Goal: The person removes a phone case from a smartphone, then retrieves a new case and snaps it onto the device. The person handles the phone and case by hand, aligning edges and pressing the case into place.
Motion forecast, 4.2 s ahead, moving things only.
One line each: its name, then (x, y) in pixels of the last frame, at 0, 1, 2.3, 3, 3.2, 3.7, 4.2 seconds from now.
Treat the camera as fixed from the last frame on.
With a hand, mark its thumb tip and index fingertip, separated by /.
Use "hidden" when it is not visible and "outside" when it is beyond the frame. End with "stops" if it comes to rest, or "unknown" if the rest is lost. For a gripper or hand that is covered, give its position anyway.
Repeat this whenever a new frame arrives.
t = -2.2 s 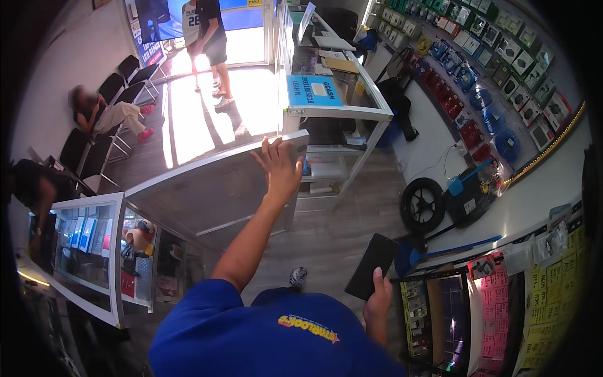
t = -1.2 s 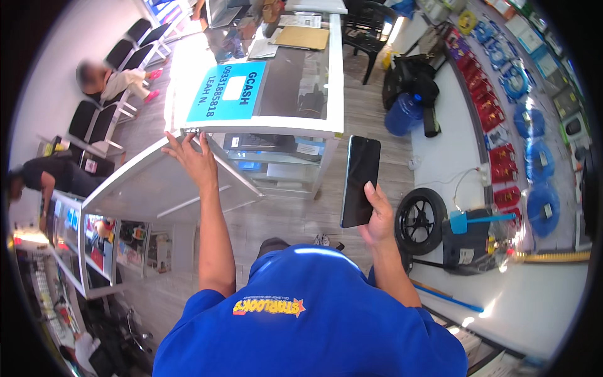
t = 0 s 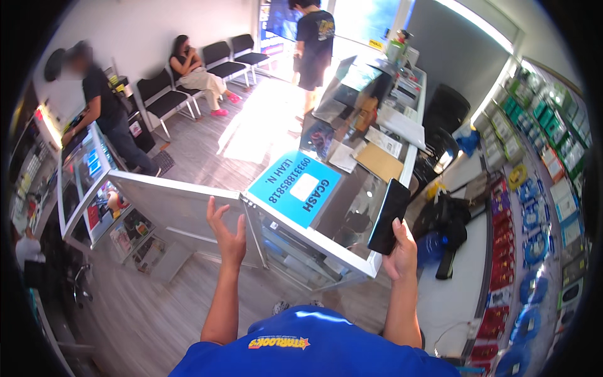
light blue smartphone: (389, 217) (369, 189) (362, 197) (352, 200) (352, 200) (352, 200) hidden
left hand: (241, 215)/(230, 208) (234, 303)/(233, 288) (221, 310)/(225, 298) (206, 314)/(204, 305) (180, 316)/(179, 306) (129, 322)/(131, 314) (98, 315)/(105, 314)
right hand: (398, 218)/(389, 210) (371, 186)/(371, 175) (376, 202)/(382, 194) (213, 305)/(199, 298) (181, 307)/(181, 304) (119, 313)/(134, 318) (88, 308)/(97, 312)

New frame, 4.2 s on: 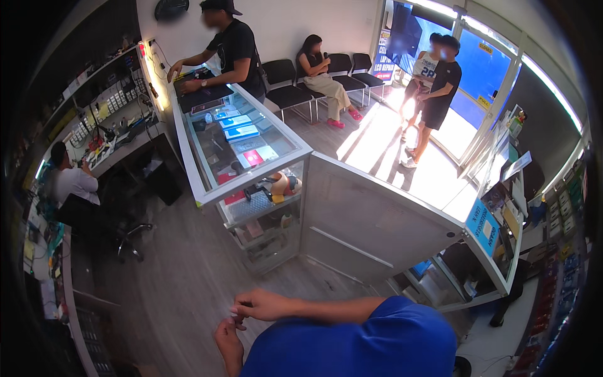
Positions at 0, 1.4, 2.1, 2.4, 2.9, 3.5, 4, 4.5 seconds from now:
dark blue-grey smartphone with white lettering: hidden (321, 25) (321, 25) (321, 25) (321, 25) (321, 25) (246, 138) (246, 142)
clear phone case with pink strap: hidden hidden hidden hidden (267, 119) (267, 119) (249, 142) (250, 146)
left hand: (231, 317)/(237, 315) (198, 178)/(203, 173) (216, 165)/(222, 161) (207, 164)/(214, 163) (209, 156)/(216, 154) (207, 150)/(214, 151) (213, 151)/(218, 153) (215, 145)/(223, 148)
right hand: (232, 312)/(241, 317) (210, 221)/(205, 226) (240, 216)/(240, 192) (244, 217)/(240, 195) (247, 195)/(247, 196) (245, 197)/(246, 195) (245, 162)/(270, 148) (255, 144)/(264, 145)

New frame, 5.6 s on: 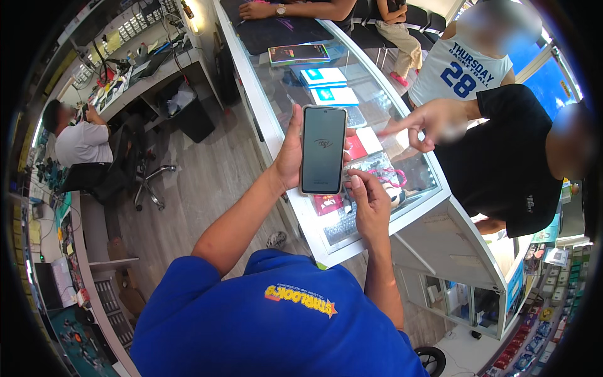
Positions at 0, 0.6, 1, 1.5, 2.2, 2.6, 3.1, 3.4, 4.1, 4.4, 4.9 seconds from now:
dark blue-grey smartphone with white lettering: (323, 150) (339, 167) (361, 175) (355, 180) (351, 171) (347, 176) (347, 152) (403, 155) (410, 159) (407, 153) (410, 160)
clear phone case with pink strap: (323, 151) (339, 167) (363, 176) (357, 181) (348, 170) (341, 171) (339, 151) (352, 157) (354, 136) (341, 130) (341, 130)
left hand: (289, 104)/(344, 117) (317, 122)/(349, 135) (348, 151)/(359, 131) (339, 139)/(350, 140) (325, 154)/(336, 141) (325, 147)/(334, 143) (328, 125)/(334, 125) (333, 131)/(339, 128) (363, 135)/(367, 110) (408, 209)/(414, 159) (443, 182)/(442, 131)
right hand: (355, 178)/(350, 173) (347, 182)/(350, 168) (375, 175)/(367, 171) (370, 179)/(361, 174) (350, 152)/(364, 154) (344, 161)/(362, 154) (325, 169)/(348, 130) (414, 145)/(414, 120) (452, 156)/(431, 123) (445, 150)/(416, 119) (455, 155)/(421, 119)

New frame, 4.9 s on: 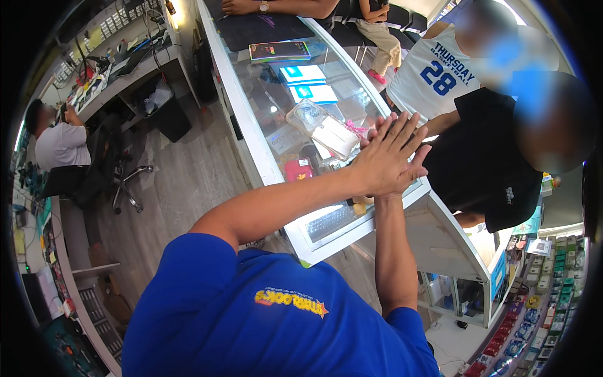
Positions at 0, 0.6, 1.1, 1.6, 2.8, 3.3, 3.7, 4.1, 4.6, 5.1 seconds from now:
dark blue-grey smartphone with white lettering: (393, 156) (399, 165) (368, 148) (360, 140) (146, 198) (157, 190) (162, 201) (164, 199) (159, 176) (162, 167)
left hand: (424, 178)/(422, 128) (378, 183)/(398, 157) (360, 135)/(348, 138) (367, 93)/(367, 127) (118, 185)/(150, 160) (147, 166)/(180, 159) (149, 164)/(197, 181) (154, 158)/(202, 181) (142, 165)/(155, 164) (140, 168)/(149, 147)
right hand: (435, 152)/(401, 116) (424, 150)/(400, 155) (401, 132)/(382, 127) (408, 152)/(379, 124) (324, 148)/(322, 164) (322, 147)/(320, 162) (322, 147)/(321, 162) (327, 150)/(326, 164) (319, 152)/(321, 167) (315, 156)/(326, 168)

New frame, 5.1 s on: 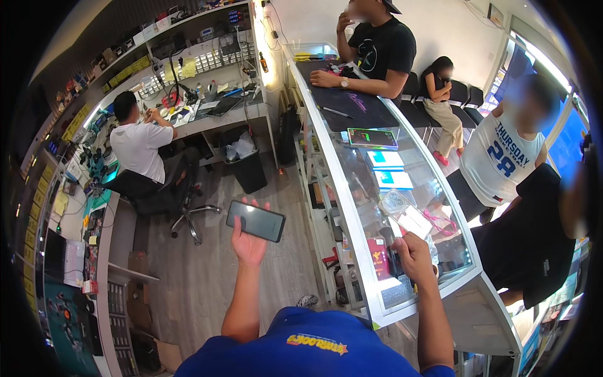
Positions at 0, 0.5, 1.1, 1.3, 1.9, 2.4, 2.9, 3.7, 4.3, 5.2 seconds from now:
dark blue-grey smartphone with white lettering: (256, 221) (236, 203) (208, 260) (241, 286) (202, 162) (184, 159) (189, 102) (181, 124) stops
left hand: (235, 215)/(247, 200) (203, 189)/(242, 174) (186, 233)/(218, 238) (222, 259)/(255, 272) (150, 204)/(159, 207) (152, 197)/(160, 199) (169, 146)/(176, 148) (176, 126)/(179, 128) (177, 126)/(181, 127) (167, 126)/(182, 120)
right hand: (397, 239)/(402, 250) (405, 241)/(410, 251) (291, 288)/(296, 280) (249, 290)/(250, 285) (203, 162)/(202, 162) (195, 144)/(181, 152) (189, 93)/(183, 101) (237, 152)/(241, 160) (267, 175)/(267, 180) (274, 169)/(274, 175)

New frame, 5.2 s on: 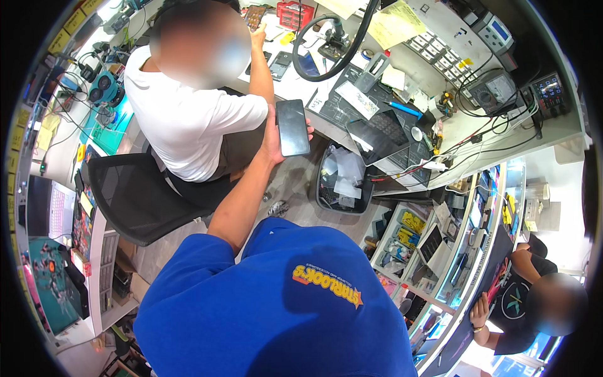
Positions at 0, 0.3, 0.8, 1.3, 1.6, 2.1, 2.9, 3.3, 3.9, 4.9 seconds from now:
dark blue-grey smartphone with white lettering: (292, 127) (293, 132) (294, 134) (292, 139) (291, 148) (335, 207) outside outside outside outside
left hand: (267, 105)/(304, 113) (268, 110)/(303, 117) (270, 112)/(305, 119) (278, 111)/(310, 121) (297, 135)/(293, 142) (348, 198)/(348, 210) outside outside outside outside
right hand: (364, 263)/(359, 267) (363, 264)/(359, 268) (365, 264)/(360, 268) (352, 266)/(353, 269) (357, 251)/(353, 255) (293, 297)/(282, 298) outside outside outside outside

